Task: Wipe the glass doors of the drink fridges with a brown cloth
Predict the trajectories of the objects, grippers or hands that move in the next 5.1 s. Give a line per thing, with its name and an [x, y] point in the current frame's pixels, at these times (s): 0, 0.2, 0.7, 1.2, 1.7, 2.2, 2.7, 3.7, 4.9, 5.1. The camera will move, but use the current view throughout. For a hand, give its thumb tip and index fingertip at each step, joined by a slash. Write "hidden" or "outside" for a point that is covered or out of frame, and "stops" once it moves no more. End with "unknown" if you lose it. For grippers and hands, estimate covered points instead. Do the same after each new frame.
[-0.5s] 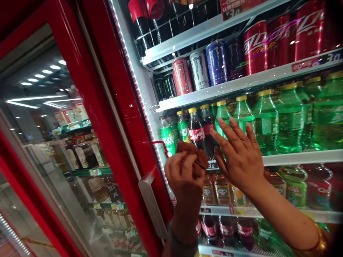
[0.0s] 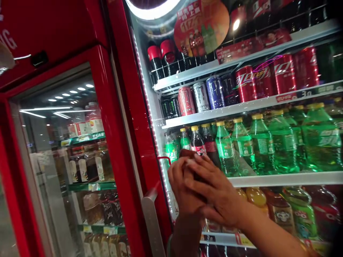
brown cloth: [189, 158] [189, 167] [187, 154] [187, 135] [190, 99] [196, 85] [213, 79] [259, 94] [298, 60] outside
right hand: [203, 208]/[189, 177] [199, 222]/[182, 161] [183, 159]/[175, 150] [187, 144]/[176, 136] [190, 113]/[184, 111] [194, 97]/[191, 92] [214, 91]/[209, 81] [257, 97]/[250, 91] [300, 63]/[292, 57] [330, 79]/[319, 75]

